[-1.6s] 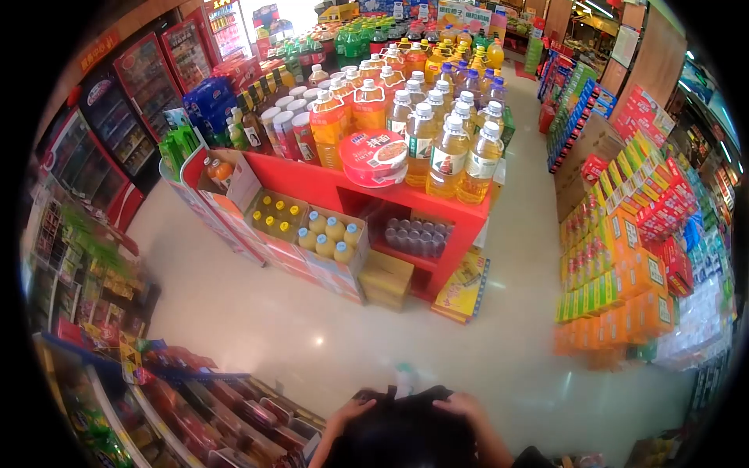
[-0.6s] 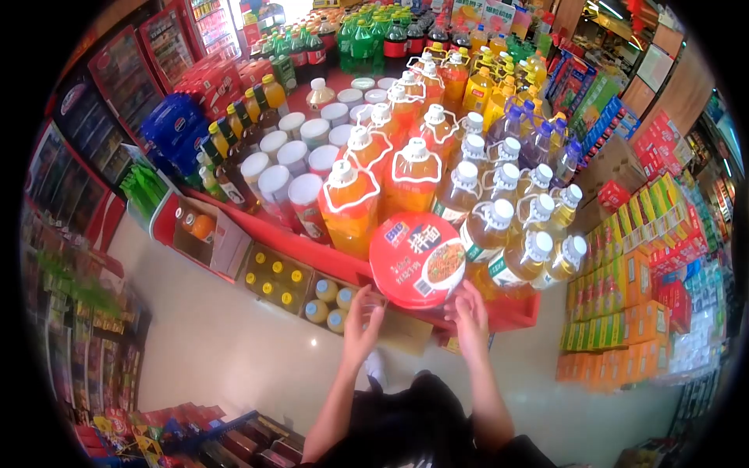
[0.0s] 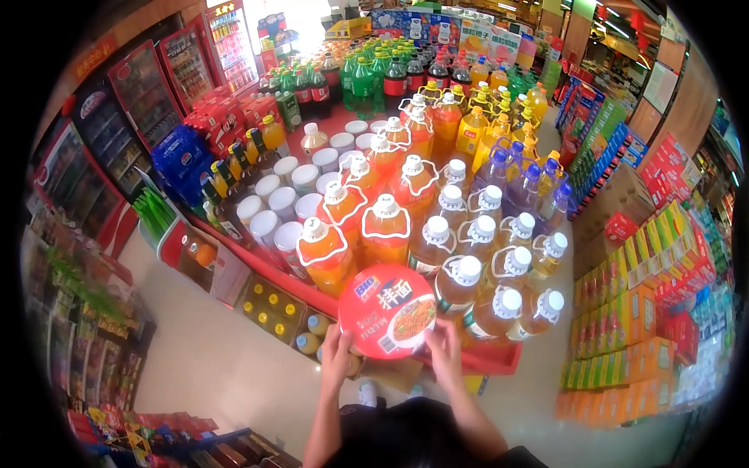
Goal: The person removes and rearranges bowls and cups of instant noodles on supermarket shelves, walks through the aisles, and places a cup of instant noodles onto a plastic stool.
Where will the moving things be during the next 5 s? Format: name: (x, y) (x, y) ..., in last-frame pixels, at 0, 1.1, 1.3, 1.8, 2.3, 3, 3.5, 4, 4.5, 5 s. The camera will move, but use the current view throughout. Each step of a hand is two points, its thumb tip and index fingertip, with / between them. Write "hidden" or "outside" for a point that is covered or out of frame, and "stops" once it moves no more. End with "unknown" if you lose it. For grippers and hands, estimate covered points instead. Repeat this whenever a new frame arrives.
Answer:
large red instant noodle bowl: (387, 311) (405, 434) (401, 467) outside outside hidden hidden hidden hidden hidden
left hand: (346, 331)/(350, 318) outside/(371, 456) outside outside unknown
right hand: (428, 330)/(429, 323) (444, 419)/(432, 398) (436, 450)/(420, 433) outside outside outside unknown

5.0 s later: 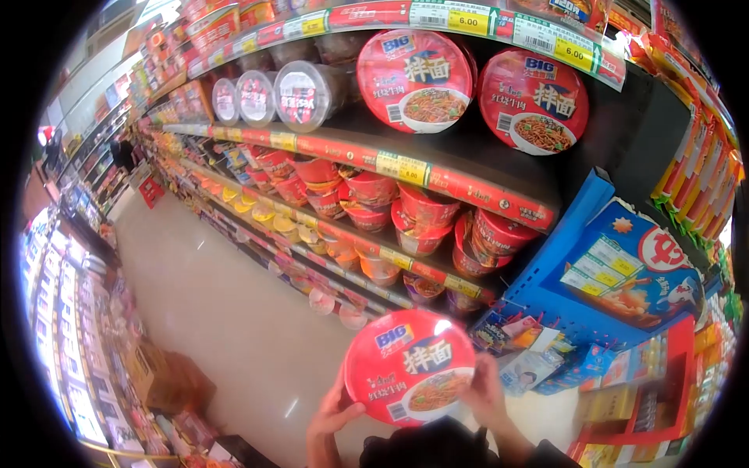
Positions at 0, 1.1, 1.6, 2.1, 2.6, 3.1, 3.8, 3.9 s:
large red instant noodle bowl: (410, 367) (523, 118) (530, 116) stops
left hand: (369, 409)/(353, 355) (454, 94)/(472, 43) (469, 88)/(483, 44) (470, 104)/(494, 46) (463, 105)/(490, 56) (411, 155)/(412, 113) (343, 368)/(339, 363) (353, 366)/(350, 362)
right hand: (457, 388)/(470, 357) (534, 172)/(569, 139) (530, 158)/(570, 128) (543, 163)/(579, 131) (499, 143)/(570, 119) (429, 221)/(473, 185) (451, 408)/(473, 403) (454, 403)/(476, 396)

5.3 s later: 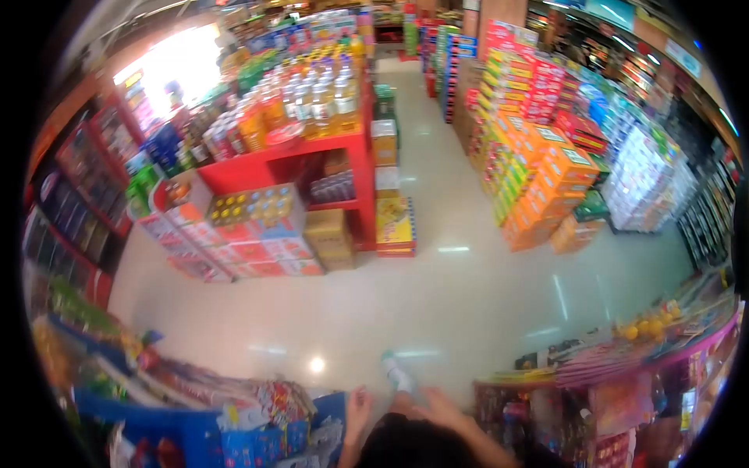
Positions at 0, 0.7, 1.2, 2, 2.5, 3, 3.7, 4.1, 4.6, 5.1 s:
large red instant noodle bowl: (286, 136) (286, 136) (286, 136) (286, 136) (286, 136) (286, 136) (284, 133) (290, 124) (312, 115) (336, 113)
left hand: (369, 394)/(365, 386) (354, 293)/(351, 291) (353, 249)/(349, 252) (282, 87)/(275, 90) unknown
right hand: (414, 409)/(421, 388) (394, 296)/(398, 280) (396, 244)/(398, 235) (362, 195)/(362, 190) unknown

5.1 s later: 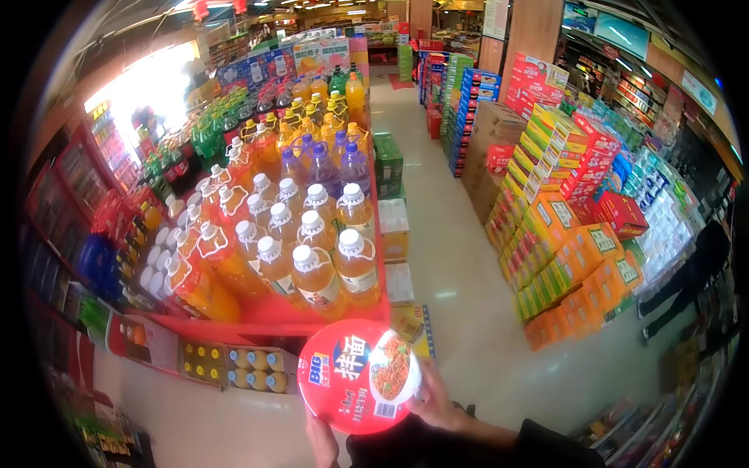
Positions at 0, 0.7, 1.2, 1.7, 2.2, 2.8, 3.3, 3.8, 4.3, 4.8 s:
large red instant noodle bowl: (359, 376) outside outside hidden hidden hidden hidden hidden hidden hidden
right hand: (403, 403)/(405, 358) outside/(398, 439) outside unknown

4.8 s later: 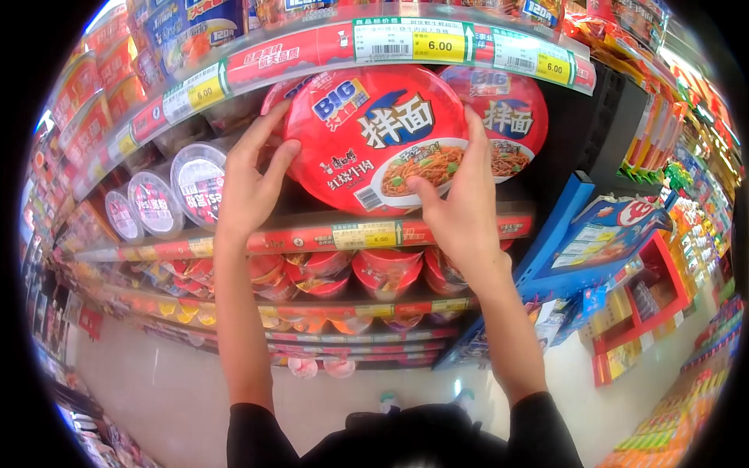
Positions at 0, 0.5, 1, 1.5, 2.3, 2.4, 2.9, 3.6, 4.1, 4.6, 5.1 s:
large red instant noodle bowl: (376, 138) (340, 145) stops
left hand: (294, 145)/(287, 108) (258, 133)/(249, 101) (108, 101)/(117, 95) (128, 93)/(134, 108) (132, 87)/(142, 102) (131, 92)/(141, 102) (121, 127)/(138, 101) (140, 108)/(148, 92) (134, 113)/(143, 96) (133, 108)/(140, 91) (119, 108)/(127, 89)
right hand: (422, 178)/(469, 109) (366, 192)/(429, 131) (366, 191)/(436, 127) (366, 192)/(433, 130) (361, 193)/(432, 132) (362, 193)/(432, 132) (359, 193)/(430, 135) (359, 193)/(431, 136) (361, 193)/(430, 137) (376, 214)/(451, 147) (429, 373)/(463, 342)

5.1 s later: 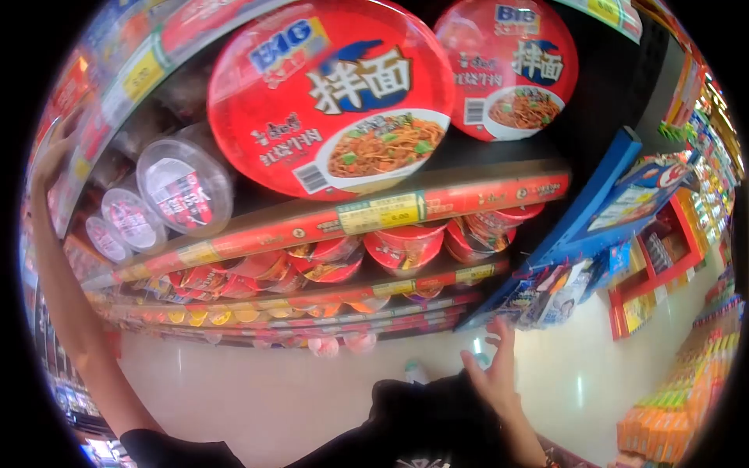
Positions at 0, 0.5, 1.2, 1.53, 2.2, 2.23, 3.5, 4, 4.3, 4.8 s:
small red instant noodle cup: (503, 221) (503, 221) (503, 221) (531, 228) (529, 262) (529, 265) (658, 380) (669, 352) (681, 328) (687, 301)
left hand: (77, 130)/(84, 107) (186, 376)/(182, 346) (487, 262)/(469, 224) (494, 222)/(471, 190) (465, 287)/(448, 231) (468, 292)/(449, 235) (640, 364)/(639, 361) (652, 336)/(646, 335) (673, 316)/(661, 309) (674, 301)/(664, 290)
right hand: (463, 356)/(497, 318) (444, 366)/(463, 327) (500, 271)/(541, 223) (531, 232)/(549, 196) (483, 327)/(549, 280) (484, 329)/(547, 284) (622, 422)/(646, 404) (659, 376)/(654, 367) (673, 347)/(665, 346) (687, 320)/(677, 321)

